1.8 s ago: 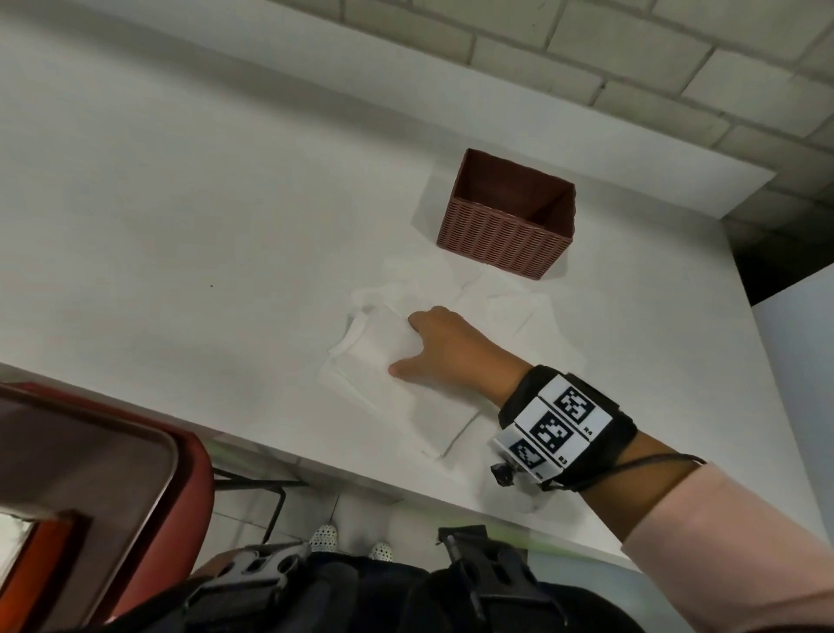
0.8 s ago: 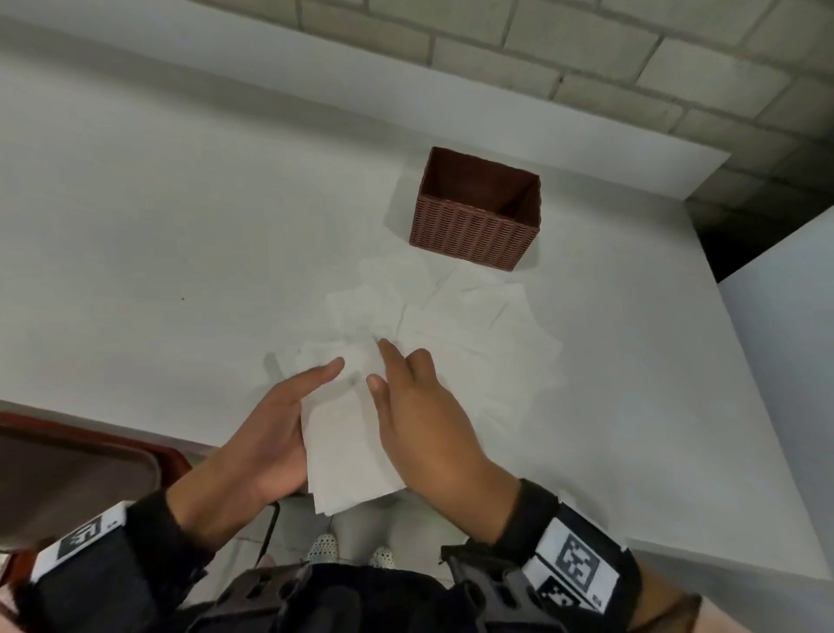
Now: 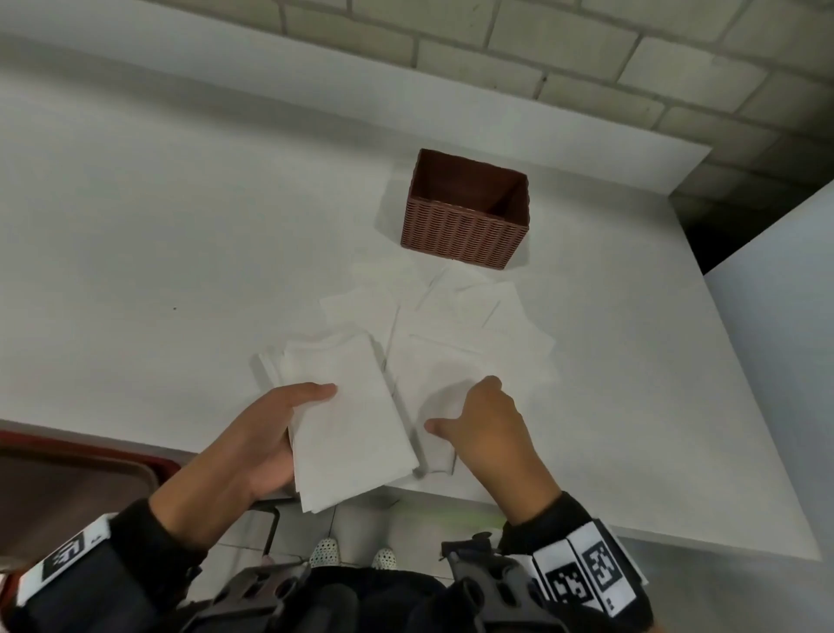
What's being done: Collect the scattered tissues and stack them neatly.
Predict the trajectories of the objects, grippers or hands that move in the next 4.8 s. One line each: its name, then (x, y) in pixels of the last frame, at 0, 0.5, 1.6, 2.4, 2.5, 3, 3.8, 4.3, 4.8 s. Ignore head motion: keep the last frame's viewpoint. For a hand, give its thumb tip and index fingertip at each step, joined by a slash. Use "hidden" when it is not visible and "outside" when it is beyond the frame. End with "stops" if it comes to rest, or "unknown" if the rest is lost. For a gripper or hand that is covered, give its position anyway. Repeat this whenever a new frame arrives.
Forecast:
stack of white tissues: (345, 418) (358, 356) (326, 337) (287, 352) (283, 354) (301, 357) (295, 362) (296, 365) (329, 358)
small bunch of white tissues: (430, 398) (447, 391) (447, 355) (403, 328) (438, 345) (442, 352) (381, 327) (377, 334) (397, 311)
left hand: (337, 391)/(351, 384) (348, 339)/(359, 325) (316, 314)/(319, 303) (274, 327)/(279, 315) (267, 329)/(273, 317) (285, 333)/(290, 321) (282, 337)/(286, 327) (282, 339)/(289, 334) (319, 333)/(322, 324)
right hand: (423, 418)/(477, 388) (464, 379)/(491, 400) (437, 365)/(448, 320) (405, 309)/(420, 317) (431, 328)/(439, 329) (438, 365)/(439, 315) (374, 308)/(394, 296) (365, 325)/(403, 303) (397, 295)/(413, 286)

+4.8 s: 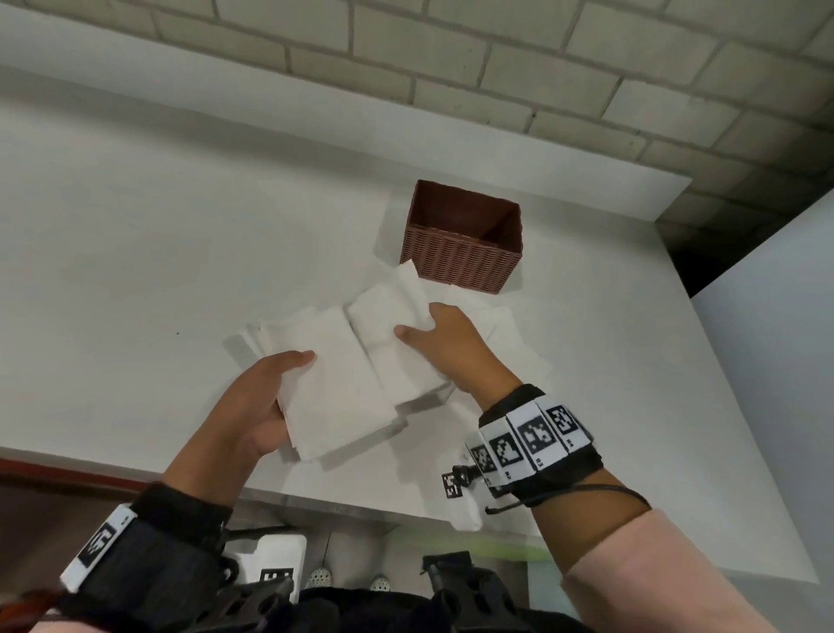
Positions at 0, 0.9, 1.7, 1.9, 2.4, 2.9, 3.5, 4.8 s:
stack of white tissues: (330, 382) (382, 378) (394, 376) (390, 376) (393, 380) (398, 386) (435, 378) (367, 371)
small bunch of white tissues: (397, 335) (493, 381) (506, 374) (513, 377) (526, 385) (559, 372) hidden hidden
few folded white tissues: hidden (477, 324) (477, 324) (477, 324) (477, 324) (477, 324) (477, 324) (461, 334)
left hand: (321, 358)/(324, 349) (378, 354)/(384, 344) (387, 347)/(396, 339) (386, 348)/(393, 341) (389, 351)/(395, 342) (395, 360)/(402, 353) (402, 317)/(438, 329) (361, 347)/(366, 341)
right hand: (397, 320)/(412, 311) (489, 384)/(540, 395) (510, 374)/(525, 384) (522, 391)/(541, 385) (545, 382)/(561, 386) (563, 375)/(556, 365) (463, 379)/(469, 346) (460, 329)/(467, 331)

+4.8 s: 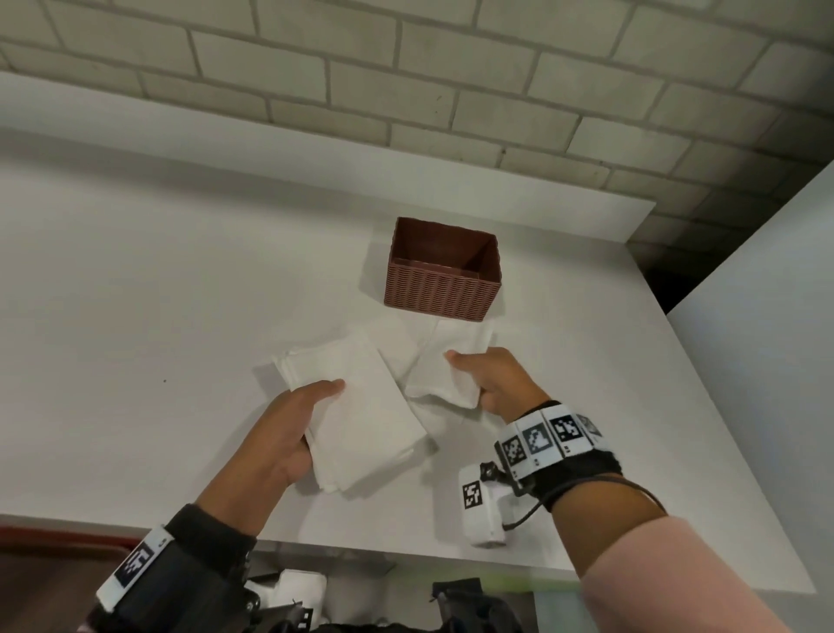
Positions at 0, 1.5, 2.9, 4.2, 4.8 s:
stack of white tissues: (356, 409) (318, 406) (400, 373) (437, 386) (436, 384)
few folded white tissues: (446, 365) (406, 332) hidden hidden hidden
left hand: (348, 385)/(353, 379) (307, 381)/(309, 375) (378, 317)/(393, 325) (412, 402)/(393, 345) (419, 402)/(408, 319)
right hand: (446, 359)/(453, 361) (414, 333)/(417, 320) (398, 351)/(412, 322) (462, 404)/(472, 384) (452, 403)/(458, 374)

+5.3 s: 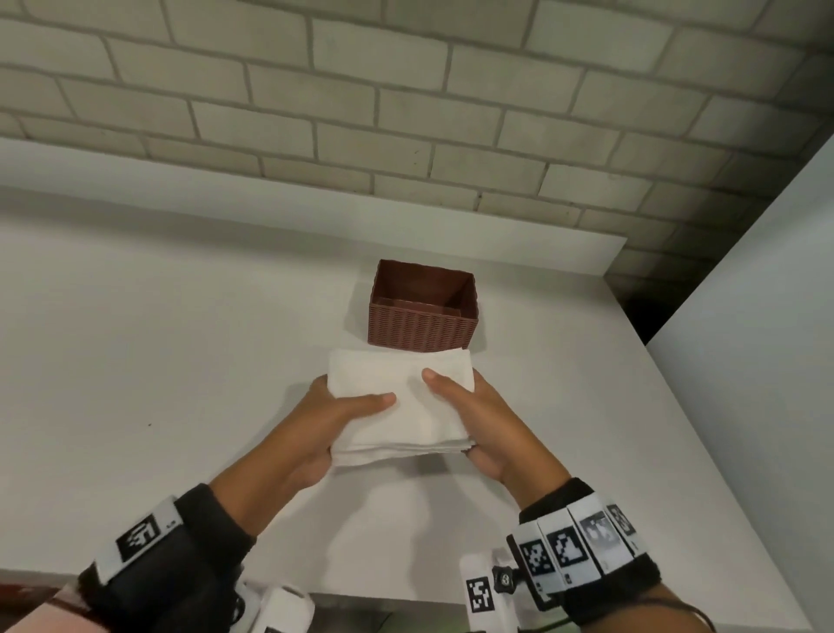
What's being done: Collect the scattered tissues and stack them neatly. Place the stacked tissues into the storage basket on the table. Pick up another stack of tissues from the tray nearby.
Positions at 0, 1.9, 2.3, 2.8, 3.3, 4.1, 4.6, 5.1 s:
stack of white tissues: (400, 405) hidden hidden (411, 309) stops

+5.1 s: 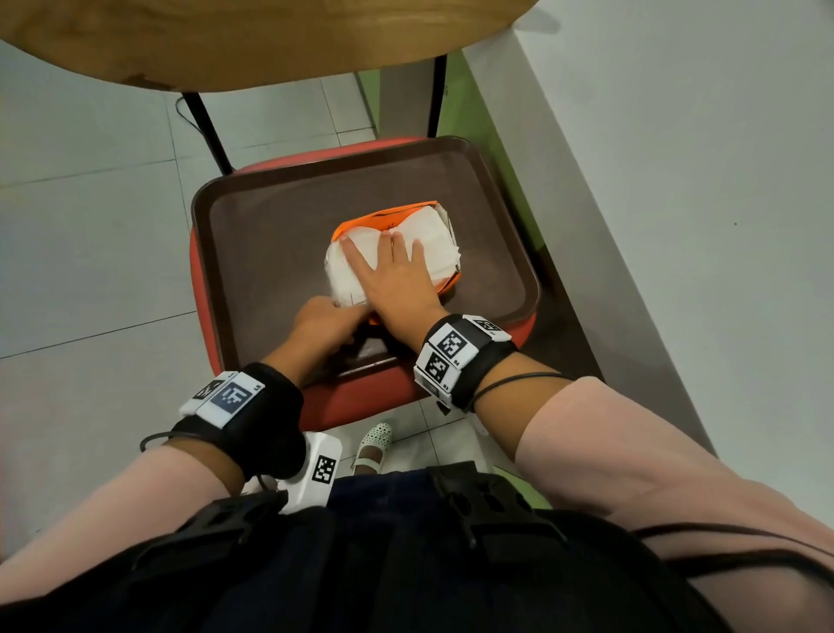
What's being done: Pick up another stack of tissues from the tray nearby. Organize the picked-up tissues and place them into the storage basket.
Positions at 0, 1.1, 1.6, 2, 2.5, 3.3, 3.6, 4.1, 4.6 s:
thick stack of white tissues: (394, 256) (424, 179) (611, 299) outside outside outside outside outside outside
left hand: (376, 309)/(370, 324) (373, 260)/(345, 329) (598, 277)/(603, 276) outside outside outside outside outside outside
right hand: (372, 281)/(350, 234) (408, 215)/(444, 155) (541, 329)/(568, 249) outside outside outside outside outside outside

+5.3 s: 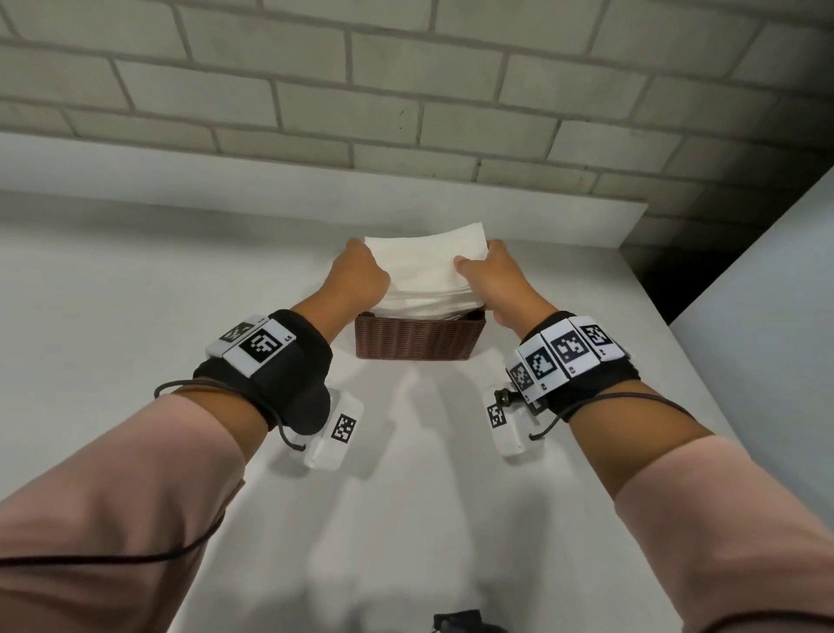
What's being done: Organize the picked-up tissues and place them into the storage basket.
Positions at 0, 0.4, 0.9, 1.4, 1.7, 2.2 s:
thick stack of white tissues: (426, 271) (421, 275) (408, 284) (403, 292) stops
left hand: (371, 271)/(366, 256) (376, 280)/(373, 261) (410, 330)/(394, 286) (409, 339)/(405, 291) (397, 334)/(383, 289) (397, 334)/(402, 302)
right hand: (458, 256)/(477, 248) (449, 259)/(467, 253) (438, 274)/(458, 259) (443, 284)/(429, 248) (442, 293)/(440, 293) (425, 311)/(419, 299)

